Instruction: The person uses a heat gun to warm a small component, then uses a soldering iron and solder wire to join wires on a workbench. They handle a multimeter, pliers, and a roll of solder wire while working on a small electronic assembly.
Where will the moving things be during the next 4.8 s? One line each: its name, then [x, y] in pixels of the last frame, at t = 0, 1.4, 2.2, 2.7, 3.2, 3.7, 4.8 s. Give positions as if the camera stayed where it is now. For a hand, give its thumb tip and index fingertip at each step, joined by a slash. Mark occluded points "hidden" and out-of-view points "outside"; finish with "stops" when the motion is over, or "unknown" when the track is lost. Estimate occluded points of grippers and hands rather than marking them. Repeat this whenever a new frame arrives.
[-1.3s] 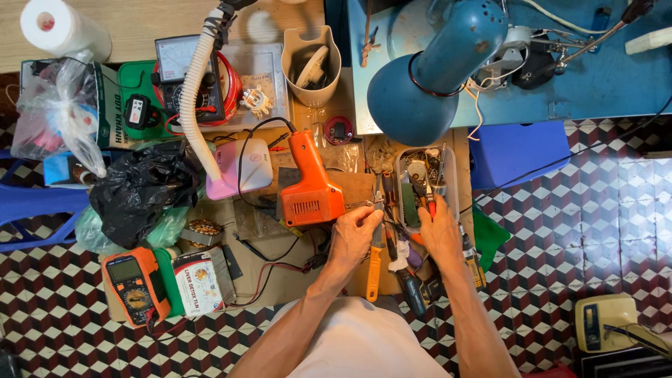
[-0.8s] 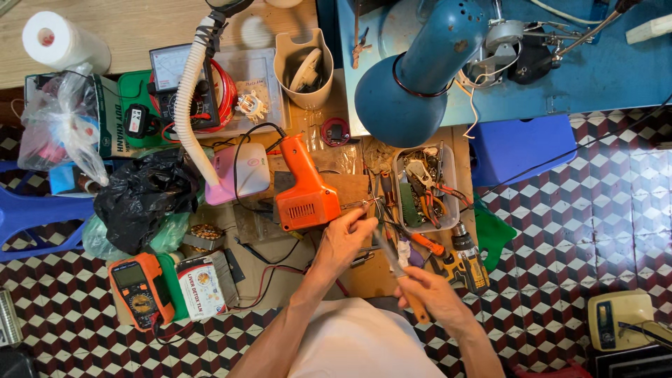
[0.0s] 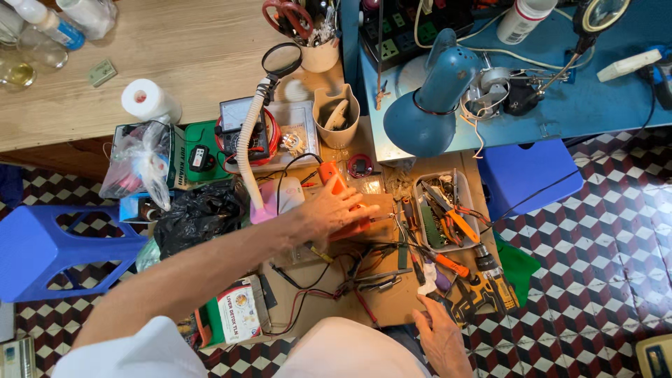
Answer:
orange soldering gun: [342, 205] [422, 310] [438, 244] [427, 248] [426, 256] [426, 263] [504, 341]
left hand: [318, 253]/[376, 206] outside/[390, 263] [412, 166]/[422, 157] [397, 170]/[402, 161] [390, 183]/[391, 170] [380, 186]/[387, 182] [313, 292]/[304, 297]
right hand: [417, 313]/[422, 296] [394, 314]/[411, 288] [416, 245]/[425, 222] [415, 246]/[420, 225] [409, 256]/[408, 235] [404, 262]/[408, 243] [431, 323]/[433, 305]

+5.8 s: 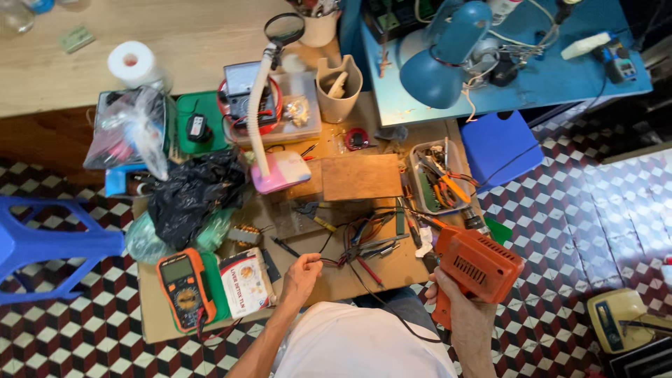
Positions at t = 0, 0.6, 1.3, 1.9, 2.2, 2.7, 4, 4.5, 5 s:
orange soldering gun: [476, 268] [564, 256] [558, 202] [514, 168] [505, 160] [473, 159] [402, 147] [404, 148] [487, 168]
brown wooden block: [361, 177] [361, 177] [370, 166] [370, 171] [370, 174] [378, 174] [362, 188] stops
white and red printed box lid: [246, 285] [246, 285] [246, 285] [246, 285] [246, 285] [246, 285] [265, 253] [266, 271] [362, 189]
white two-compartment box of flux and solder: hidden hidden hidden hidden hidden hidden [260, 243] [274, 259] [405, 169]
left hand: [321, 261]/[319, 255] [451, 218]/[447, 186] [440, 181]/[423, 129] [436, 175]/[396, 136] [429, 174]/[387, 137] [395, 183]/[381, 127] [285, 246]/[230, 256] [301, 261]/[245, 274] [418, 200]/[373, 156]
right hand: [441, 274]/[442, 267] [547, 255]/[547, 252] [561, 227]/[554, 209] [510, 175]/[508, 168] [496, 164]/[487, 170] [458, 170]/[449, 181] [392, 169]/[410, 180] [393, 180]/[403, 186] [475, 183]/[475, 189]

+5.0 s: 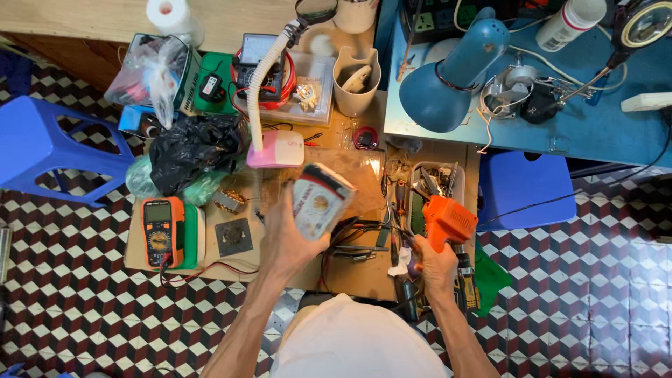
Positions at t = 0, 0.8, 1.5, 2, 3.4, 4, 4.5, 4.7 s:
orange soldering gun: [448, 220] [435, 218] [421, 213] [421, 213] [421, 213] [421, 213] [425, 212] [428, 215]
white and red printed box lid: [320, 201] [354, 182] [348, 187] [343, 189] [358, 265] stops
white two-compartment box of flux and solder: [321, 203] [357, 185] [337, 189] [323, 187] [326, 180] [346, 193] [347, 186] [349, 184]
left hand: [326, 237]/[290, 180] [364, 221]/[338, 161] [287, 185]/[315, 200] [278, 173]/[308, 180] [291, 164]/[320, 172] [319, 166]/[330, 180] [327, 184]/[318, 154] [343, 222]/[338, 164]
right hand: [419, 234]/[421, 239] [431, 240]/[443, 237] [293, 195]/[353, 168] [288, 183]/[342, 160] [329, 254]/[374, 250] [340, 209]/[347, 199] [410, 225]/[433, 232] [401, 223]/[421, 232]

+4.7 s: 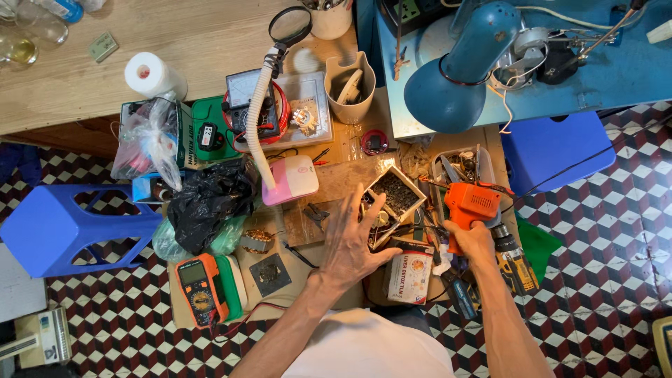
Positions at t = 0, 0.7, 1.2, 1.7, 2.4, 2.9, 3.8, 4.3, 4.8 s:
orange soldering gun: [470, 206] [516, 215] [542, 230] [519, 185] [512, 167] [483, 113] stops
white two-compartment box of flux and solder: [387, 206] [384, 178] [414, 131] [423, 118] [422, 109] stops
blue desk lamp: [453, 84] [453, 84] [453, 84] [453, 84] [447, 50] [439, 49] stops
left hand: [397, 254]/[378, 197] [379, 217]/[353, 153] [396, 152]/[408, 97] [398, 121]/[400, 61] [488, 41]/outside [461, 51]/outside [383, 233]/[360, 178] stops
right hand: [446, 224]/[468, 226] [490, 237]/[491, 233] [488, 242]/[483, 236] [481, 199]/[484, 196] [479, 179]/[485, 174] [461, 137]/[471, 140] [459, 134]/[469, 136] [458, 131]/[464, 140] [457, 133]/[463, 142]

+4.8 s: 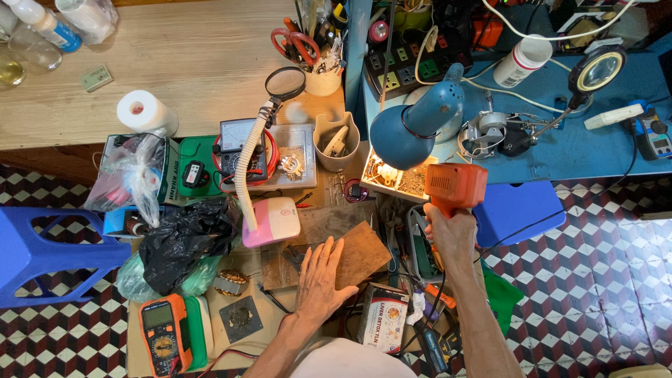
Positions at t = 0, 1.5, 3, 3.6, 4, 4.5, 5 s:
orange soldering gun: [455, 186] [457, 189] [427, 320] [448, 299] [438, 306] [346, 264] [341, 264]
left hand: [356, 292]/[338, 240] [354, 292]/[337, 239] [389, 320]/[379, 289] [372, 206]/[372, 196] [372, 283]/[369, 274] [313, 309]/[286, 282] [308, 303]/[296, 286]
right hand: [428, 206]/[433, 213] [427, 208]/[430, 219] [413, 324]/[417, 307] [431, 308]/[437, 295] [432, 317]/[448, 297] [354, 298]/[356, 267] [339, 305]/[354, 269]

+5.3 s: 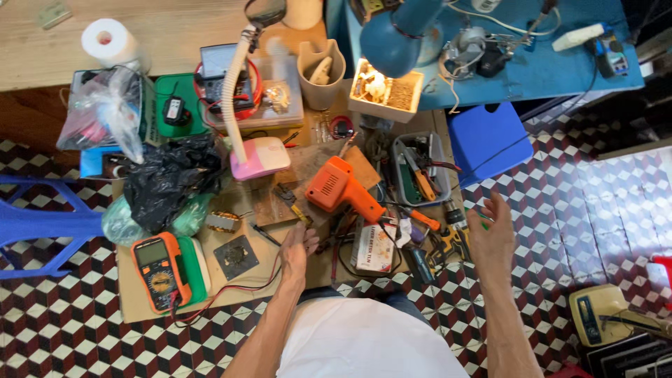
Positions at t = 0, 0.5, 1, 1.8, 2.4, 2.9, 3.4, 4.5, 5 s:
left hand: [299, 225]/[309, 226] [493, 278]/[488, 297] [549, 276]/[545, 292] [631, 271]/[617, 276] [640, 267]/[623, 273] [648, 221]/[641, 220] [630, 134]/[618, 135] [595, 37]/[578, 37] outside
right hand: [471, 210]/[493, 193] [620, 306]/[625, 295] [631, 301]/[624, 291] [669, 262]/[653, 250] outside [636, 218]/[625, 204] [666, 134]/[652, 145] [573, 54]/[564, 49] outside

